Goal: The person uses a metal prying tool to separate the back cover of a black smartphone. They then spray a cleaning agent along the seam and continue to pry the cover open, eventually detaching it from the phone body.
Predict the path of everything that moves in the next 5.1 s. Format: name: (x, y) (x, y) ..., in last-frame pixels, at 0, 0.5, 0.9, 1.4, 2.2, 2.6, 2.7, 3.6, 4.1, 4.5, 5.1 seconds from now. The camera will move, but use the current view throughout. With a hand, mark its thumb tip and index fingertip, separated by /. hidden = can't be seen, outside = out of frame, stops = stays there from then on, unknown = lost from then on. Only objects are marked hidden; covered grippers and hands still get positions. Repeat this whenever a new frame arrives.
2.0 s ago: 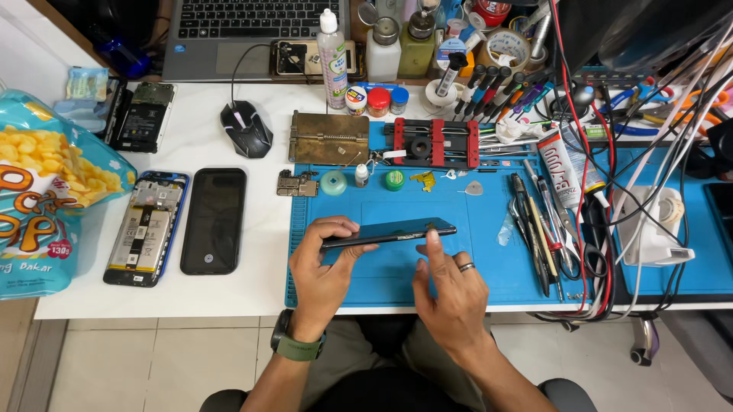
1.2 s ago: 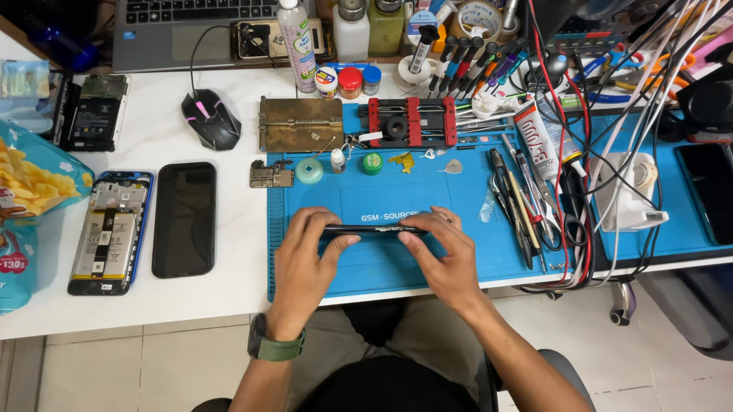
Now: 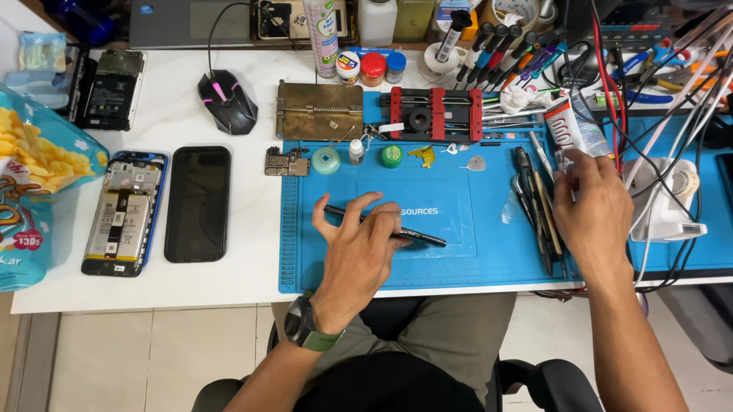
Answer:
black smartphone: (385, 227) (388, 220) (381, 220) (375, 217) (368, 222) stops
thin translucent prying strip: (508, 207) (508, 207) (508, 207) (508, 207) (508, 207) (508, 207) (508, 207) (514, 190) (517, 180) (416, 213) (405, 212)
cream and black utility knife: (543, 209) (543, 209) (543, 209) (543, 209) (535, 197) (558, 183) (537, 191) (551, 181) (544, 194) (535, 211) (535, 211)
left hand: (392, 237)/(394, 237) (430, 249)/(416, 235) (411, 243)/(406, 227) (413, 235)/(402, 227) (404, 234)/(398, 232) (407, 234)/(399, 231) (408, 234)/(399, 231) (412, 238)/(403, 231) (408, 235)/(401, 232) (413, 237)/(403, 231) (407, 236)/(395, 230)
right hand: (562, 182)/(569, 158) (440, 248)/(436, 229) (429, 237)/(425, 222) (427, 236)/(420, 218) (538, 182)/(548, 181) (564, 185)/(562, 158) (543, 192)/(537, 164) (502, 203)/(533, 207) (518, 214)/(517, 215) (436, 226)/(429, 226) (417, 219)/(409, 211)

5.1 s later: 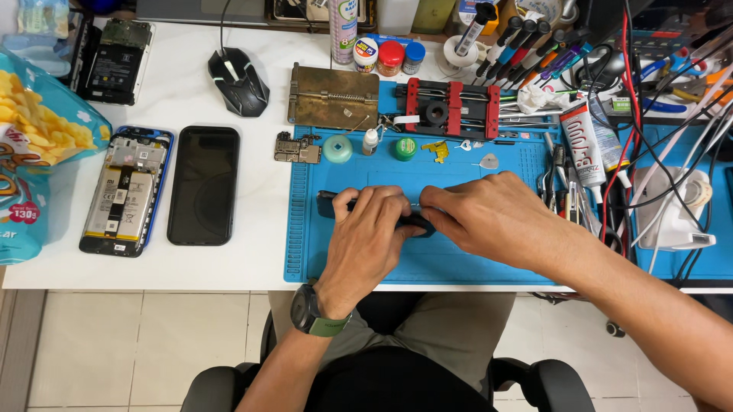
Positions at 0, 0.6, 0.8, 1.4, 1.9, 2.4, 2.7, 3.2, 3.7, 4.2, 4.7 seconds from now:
left hand: (419, 231)/(408, 223) (418, 235)/(405, 221) (419, 233)/(405, 223) (414, 241)/(386, 210) (383, 227)/(371, 224) (383, 227)/(372, 222) (383, 226)/(372, 221) (385, 224)/(374, 219) (385, 217)/(374, 214) (385, 215)/(374, 213) (380, 219)/(373, 205)
right hand: (431, 214)/(423, 205) (431, 214)/(424, 214) (431, 215)/(424, 219) (430, 222)/(419, 222) (409, 219)/(401, 217) (405, 216)/(407, 218) (404, 215)/(410, 220) (410, 214)/(414, 221) (408, 212)/(406, 218) (405, 208)/(402, 211) (392, 233)/(400, 164)

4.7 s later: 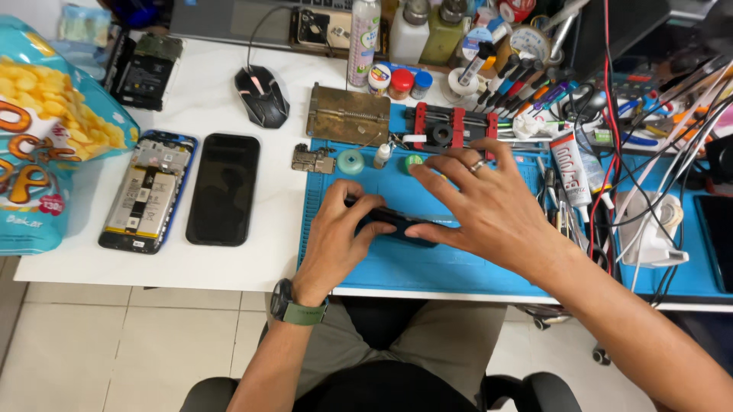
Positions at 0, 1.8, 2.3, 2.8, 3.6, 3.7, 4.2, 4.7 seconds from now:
black smartphone: (389, 220) (268, 214) (399, 254) (406, 258) (405, 256) (405, 257) (408, 254) (410, 252)
thin translucent prying strip: (435, 221) (284, 160) (439, 209) (449, 209) (449, 207) stops
green spray can: hidden hidden (481, 322) (467, 308) (464, 311) (463, 311) (474, 316) (461, 314)
left hand: (390, 227)/(383, 213) (265, 225)/(241, 211) (399, 254)/(386, 235) (411, 256)/(392, 236) (410, 254)/(389, 238) (409, 255)/(389, 238) (409, 246)/(389, 239) (402, 231)/(391, 235)

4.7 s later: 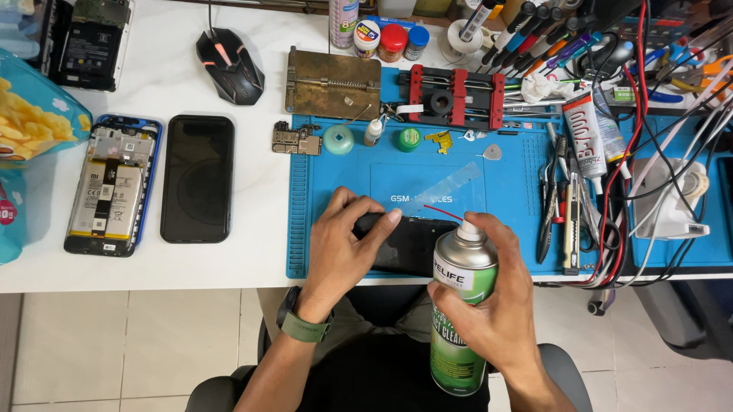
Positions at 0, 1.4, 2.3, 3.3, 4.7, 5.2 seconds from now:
black smartphone: (405, 244) (423, 303) (416, 297) (417, 356) outside outside
thin translucent prying strip: (444, 188) (467, 242) (491, 243) hidden hidden hidden
green spray can: (462, 309) (568, 186) (559, 210) stops
left hand: (396, 223)/(385, 225) (415, 287)/(399, 270) (423, 290)/(404, 272) (425, 348)/(408, 318) outside/(416, 388) outside/(437, 378)
right hand: (441, 293)/(469, 225) (539, 194)/(693, 129) (439, 287)/(434, 273) (448, 342)/(440, 329) outside (449, 411)/outside

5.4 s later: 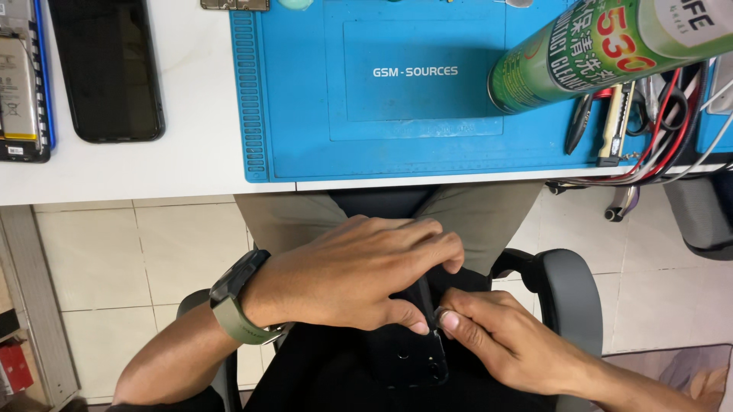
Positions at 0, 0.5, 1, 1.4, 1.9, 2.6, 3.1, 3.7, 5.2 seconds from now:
black smartphone: (405, 325) (411, 324) (417, 320) (421, 312) (362, 258) (378, 308) (373, 306) (381, 310) (333, 184)
thin translucent prying strip: hidden hidden hidden (494, 319) (446, 289) hidden hidden (423, 299) (414, 269)
left hand: (423, 339)/(445, 277) (429, 340)/(447, 274) (431, 337)/(462, 252) (452, 331)/(467, 189) (374, 239)/(353, 196) (392, 296)/(367, 240) (393, 296)/(362, 241) (399, 299)/(370, 240) (382, 226)/(286, 115)
right hand: (445, 322)/(457, 343) (446, 309)/(463, 329) (446, 289)/(462, 311) (442, 268)/(438, 277) (408, 251)/(399, 248) (421, 316)/(432, 337) (421, 305)/(424, 329) (430, 314)/(432, 349) (422, 189)/(405, 185)

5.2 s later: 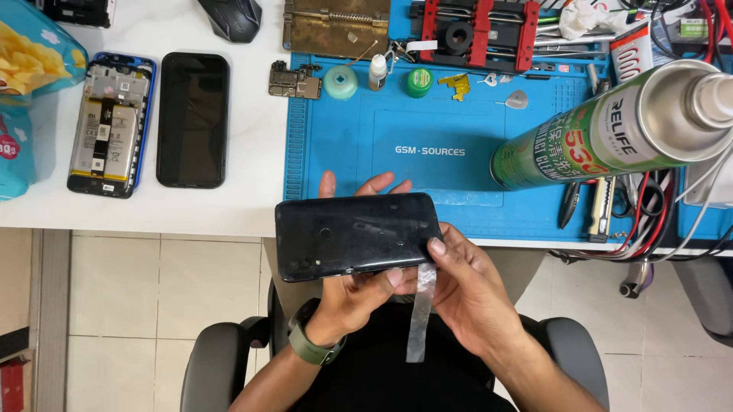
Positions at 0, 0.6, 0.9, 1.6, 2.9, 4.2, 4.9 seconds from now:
black smartphone: (357, 236) (330, 235) (311, 271) (297, 239) (321, 228) (311, 256) (308, 271)
thin translucent prying strip: (420, 312) (408, 313) (396, 293) (416, 281) (428, 276) (420, 308) (414, 293)
green spray can: (607, 132) (607, 132) (607, 132) (614, 126) (510, 298) (610, 130) (610, 130)
left hand: (396, 274)/(329, 181) (366, 271)/(302, 182) (351, 284)/(293, 232) (353, 266)/(246, 178) (367, 253)/(293, 184) (370, 284)/(278, 188) (376, 292)/(266, 199)
right hand: (431, 247)/(417, 242) (400, 285)/(389, 306) (404, 292)/(398, 319) (585, 148)/outside (496, 336)/(484, 249) (424, 313)/(413, 312) (428, 300)/(435, 329)

